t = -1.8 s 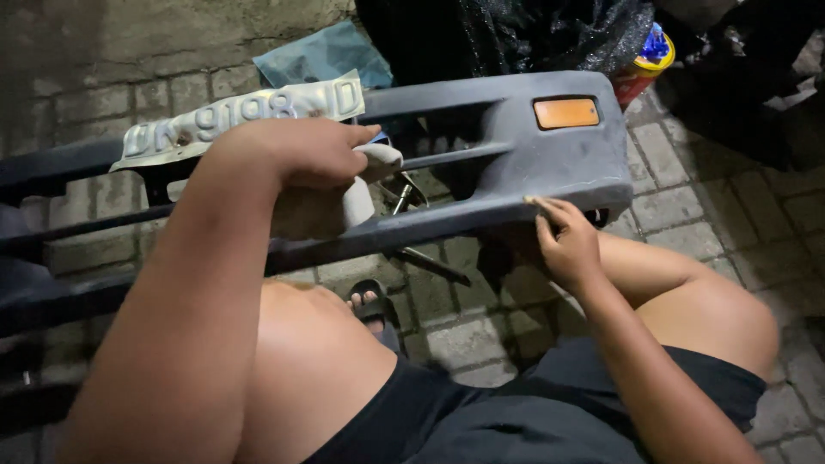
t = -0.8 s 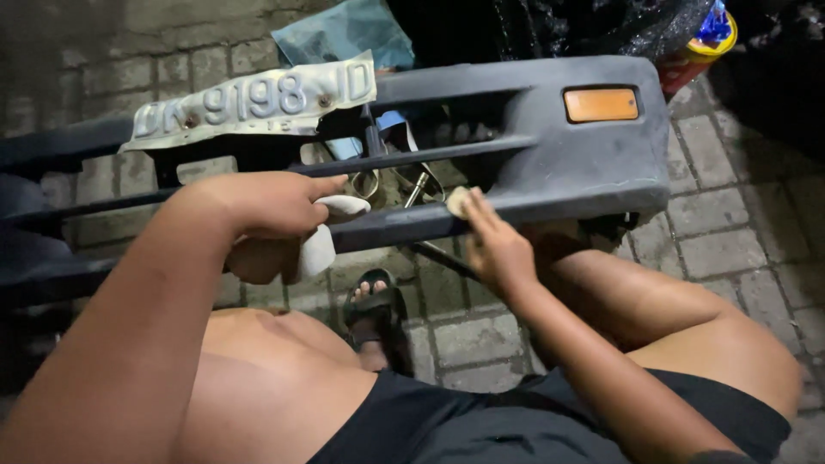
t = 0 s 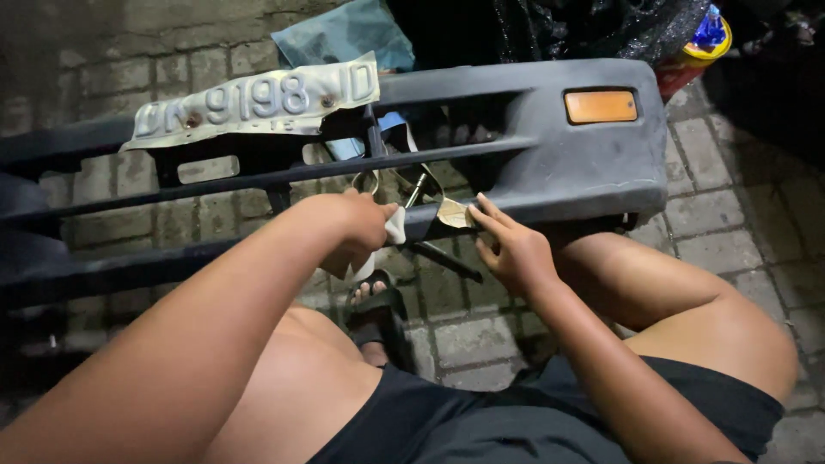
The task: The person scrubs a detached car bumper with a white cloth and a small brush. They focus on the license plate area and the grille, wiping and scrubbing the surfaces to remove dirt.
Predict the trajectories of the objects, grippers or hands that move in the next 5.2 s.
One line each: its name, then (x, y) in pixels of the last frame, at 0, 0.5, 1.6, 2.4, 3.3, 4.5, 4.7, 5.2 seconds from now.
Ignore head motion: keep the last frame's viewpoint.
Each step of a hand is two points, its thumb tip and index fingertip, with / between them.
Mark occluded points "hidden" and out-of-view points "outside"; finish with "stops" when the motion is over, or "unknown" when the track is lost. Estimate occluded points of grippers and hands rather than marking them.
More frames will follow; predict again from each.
white cloth: (384, 238) (388, 239) (373, 233) (368, 224) (369, 224) (366, 221) (366, 221) (378, 218)
small tan scrubbing pad: (454, 214) (457, 211) (485, 193) (469, 199) (503, 199) (434, 213) (441, 216) (443, 215)
left hand: (375, 251)/(397, 206) (389, 257)/(398, 221) (353, 234)/(379, 227) (346, 233)/(371, 219) (353, 231)/(375, 214) (353, 226)/(373, 205) (350, 229)/(371, 206) (355, 233)/(382, 205)
right hand: (482, 243)/(470, 208) (477, 237)/(472, 207) (505, 201)/(486, 185) (483, 220)/(469, 202) (512, 237)/(499, 209) (455, 245)/(437, 230) (461, 241)/(442, 233) (462, 242)/(441, 232)

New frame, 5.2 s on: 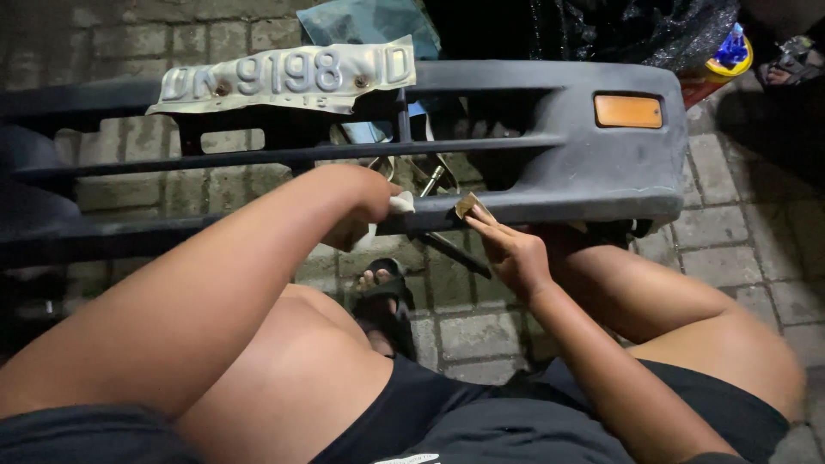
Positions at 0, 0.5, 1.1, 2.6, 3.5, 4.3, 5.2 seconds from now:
small tan scrubbing pad: (468, 206) (467, 203) (496, 196) (540, 181) (455, 205) (480, 189) (483, 190)
right hand: (484, 234)/(465, 222) (476, 242)/(470, 216) (508, 230)/(503, 203) (548, 217)/(540, 188) (475, 240)/(461, 211) (487, 216)/(489, 192) (499, 232)/(490, 196)

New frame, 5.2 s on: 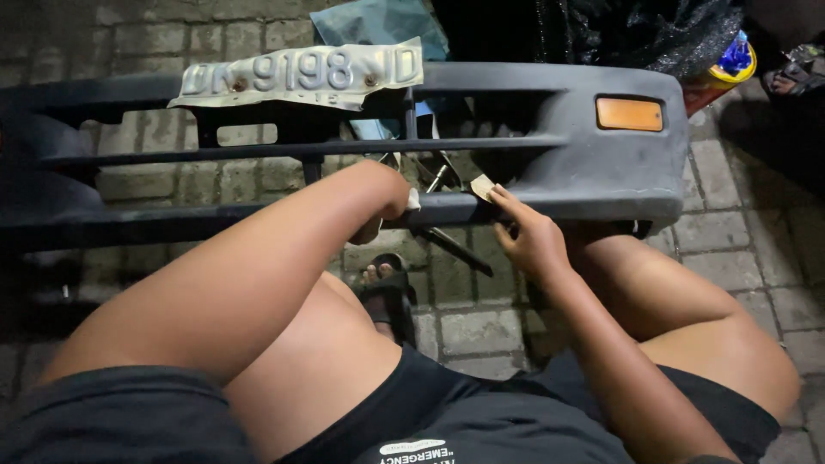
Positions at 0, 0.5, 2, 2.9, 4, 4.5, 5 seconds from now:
small tan scrubbing pad: (483, 187) (484, 188) (416, 193) (492, 188) (557, 186) (529, 174) (522, 177)
right hand: (498, 227)/(489, 192) (501, 226)/(492, 192) (442, 216)/(436, 200) (509, 203)/(504, 191) (570, 191)/(571, 167) (537, 186)/(538, 170) (539, 196)/(520, 177)

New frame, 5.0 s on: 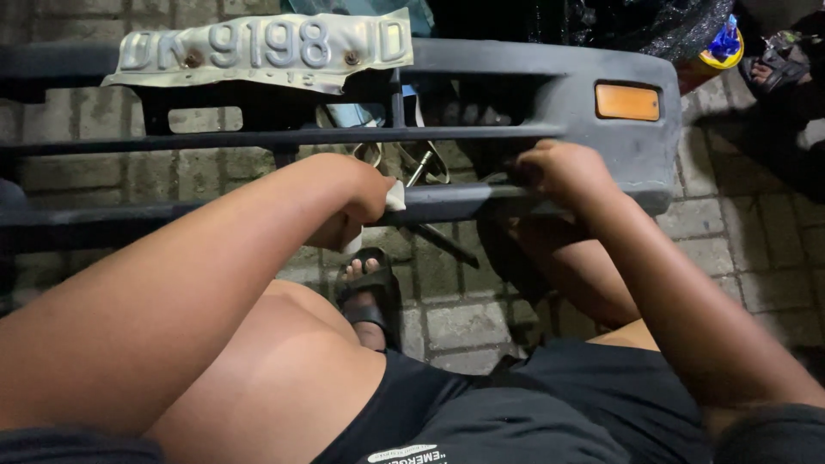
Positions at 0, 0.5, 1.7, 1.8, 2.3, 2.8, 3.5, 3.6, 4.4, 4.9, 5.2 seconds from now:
white cloth: (393, 198) (394, 199) (391, 192) (391, 194) (400, 194) (461, 194) (387, 194) (371, 195) (369, 200) (402, 191) (442, 210)
small tan scrubbing pad: (520, 169) (522, 160) (551, 183) (523, 192) (552, 191) (479, 255) (486, 216) (518, 197) (520, 188) (493, 200) (567, 183)
left hand: (359, 206)/(389, 178) (363, 217)/(390, 182) (366, 213)/(386, 182) (366, 214)/(382, 186) (391, 187)/(385, 182) (458, 226)/(466, 169) (371, 201)/(374, 199) (354, 205)/(359, 198) (347, 210)/(365, 197) (384, 191)/(388, 189) (424, 206)/(436, 200)
right hand: (537, 189)/(517, 168) (526, 179)/(520, 169) (548, 208)/(551, 181) (523, 219)/(524, 193) (545, 216)/(547, 187) (467, 273)/(471, 255) (496, 246)/(484, 222) (517, 220)/(512, 196) (524, 211)/(518, 184) (509, 231)/(495, 199) (574, 208)/(568, 175)

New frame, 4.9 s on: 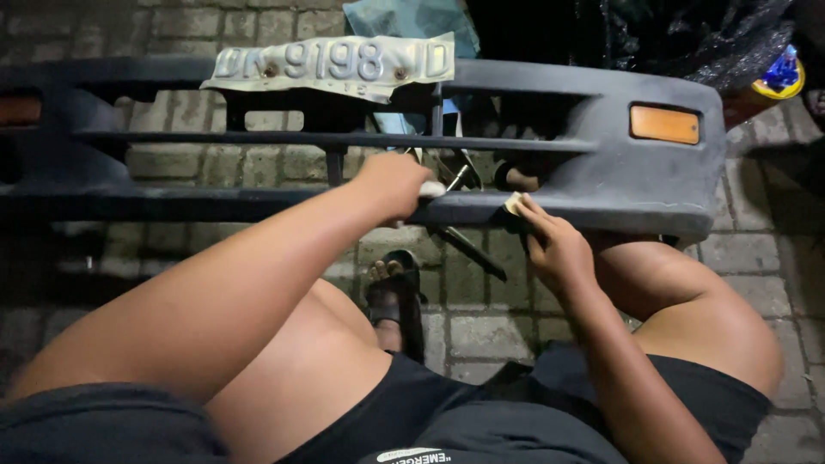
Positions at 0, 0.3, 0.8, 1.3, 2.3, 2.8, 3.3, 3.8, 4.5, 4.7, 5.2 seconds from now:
white cloth: (431, 189) (466, 211) (428, 200) (417, 199) (411, 200) (412, 199) (412, 198) (412, 199) (397, 194) (395, 197) (353, 194)
small tan scrubbing pad: (514, 204) (589, 193) (479, 197) (455, 221) (494, 208) (528, 194) (545, 191) (497, 203) (504, 185) (496, 193) (488, 193)
left hand: (414, 188)/(418, 187) (449, 205)/(461, 201) (410, 206)/(424, 203) (393, 210)/(393, 208) (397, 217)/(413, 187) (385, 223)/(410, 189) (391, 215)/(413, 186) (396, 209)/(409, 191) (382, 196)/(385, 181) (378, 207)/(384, 196) (346, 185)/(344, 179)
right hand: (529, 234)/(516, 202) (595, 217)/(590, 184) (502, 236)/(484, 201) (480, 254)/(462, 218) (510, 248)/(493, 210) (539, 229)/(519, 193) (548, 220)/(538, 189) (516, 240)/(498, 206) (522, 216)/(503, 186) (513, 218)/(495, 191) (503, 211)/(486, 189)

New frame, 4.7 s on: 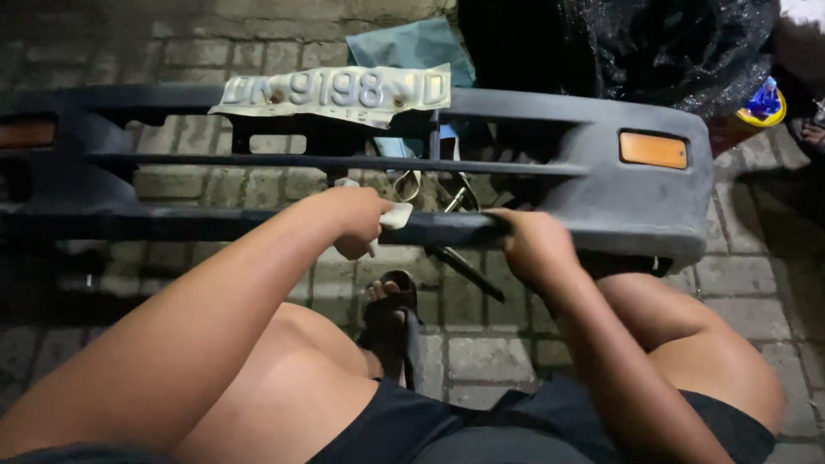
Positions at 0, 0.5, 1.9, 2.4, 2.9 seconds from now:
white cloth: (394, 217) (353, 214) (425, 216) stops
small tan scrubbing pad: (492, 214) (485, 213) (463, 231) (487, 234) (526, 221)
left hand: (378, 227)/(384, 216) (347, 204)/(345, 199) (409, 233)/(412, 217) stops
right hand: (510, 238)/(492, 212) (499, 231)/(483, 209) (492, 272)/(467, 232) (508, 283)/(487, 237) (529, 271)/(519, 236)

